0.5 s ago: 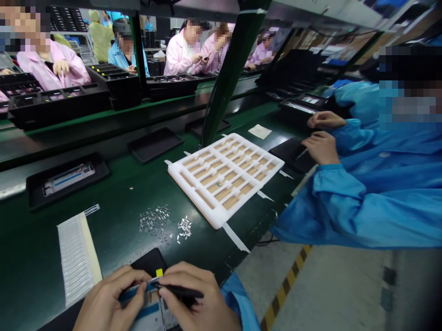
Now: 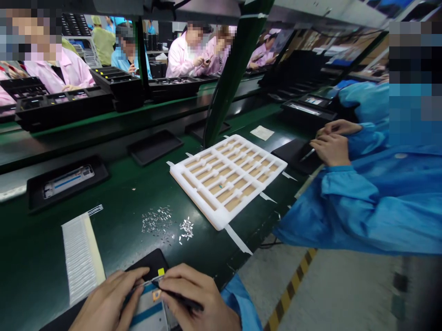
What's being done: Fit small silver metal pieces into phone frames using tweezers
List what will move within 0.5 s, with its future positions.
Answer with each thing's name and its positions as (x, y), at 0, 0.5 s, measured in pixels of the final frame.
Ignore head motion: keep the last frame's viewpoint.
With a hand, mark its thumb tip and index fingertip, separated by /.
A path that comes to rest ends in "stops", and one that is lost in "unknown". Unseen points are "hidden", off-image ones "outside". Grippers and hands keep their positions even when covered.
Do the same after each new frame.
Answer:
black tweezers: (181, 299) (202, 269)
left hand: (141, 290)/(150, 274) (106, 230)/(105, 224)
right hand: (162, 296)/(153, 290) (185, 267)/(177, 268)

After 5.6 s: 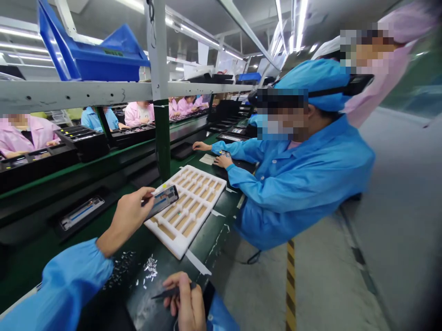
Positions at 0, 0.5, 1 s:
black tweezers: (169, 292) (162, 307) (154, 325)
silver phone frame with blue strips: (160, 201) outside outside
left hand: (157, 198)/(153, 191) outside/(122, 323) outside
right hand: (183, 273)/(164, 284) outside/(133, 310) outside

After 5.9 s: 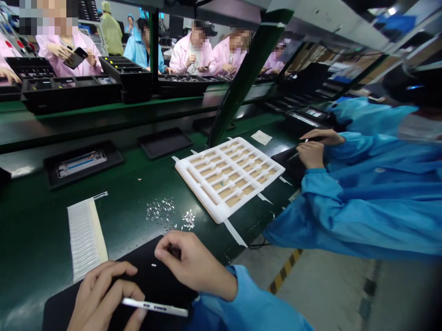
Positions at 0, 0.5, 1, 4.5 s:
right hand: (158, 252)/(157, 256) (157, 256)/(165, 266) (157, 295)/(155, 309) (165, 291)/(156, 297)

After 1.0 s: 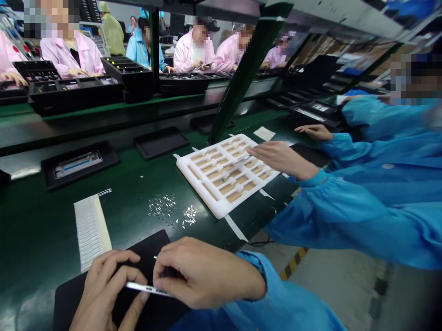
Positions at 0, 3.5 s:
right hand: (159, 283)/(157, 296) (167, 280)/(157, 285)

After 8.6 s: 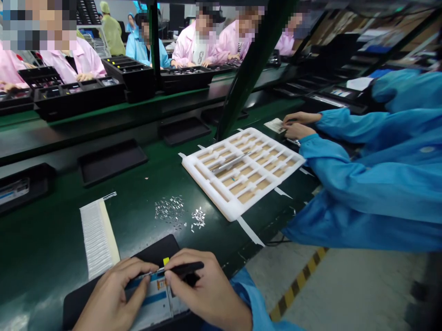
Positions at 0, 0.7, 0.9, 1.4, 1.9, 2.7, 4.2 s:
black tweezers: (181, 268) (184, 269) (185, 271) (187, 285) (187, 294) (212, 255) (184, 300)
left hand: (151, 274)/(160, 268) (153, 273)/(157, 268) (154, 273)/(158, 267) (156, 274)/(159, 265) (151, 275)/(158, 260) (106, 216)/(106, 218) (150, 300)/(146, 272)
right hand: (169, 272)/(161, 275) (171, 271)/(165, 274) (172, 272)/(164, 276) (170, 280)/(161, 275) (171, 283)/(159, 280) (194, 251)/(187, 254) (175, 273)/(169, 281)

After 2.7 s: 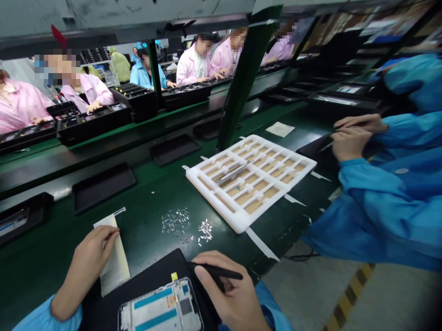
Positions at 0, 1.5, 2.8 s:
black tweezers: (217, 270) (192, 318) (225, 291)
left hand: (117, 231)/(117, 233) (158, 316)/(154, 288) unknown
right hand: (199, 265)/(193, 268) (181, 289)/(176, 297) (206, 273)/(199, 275)

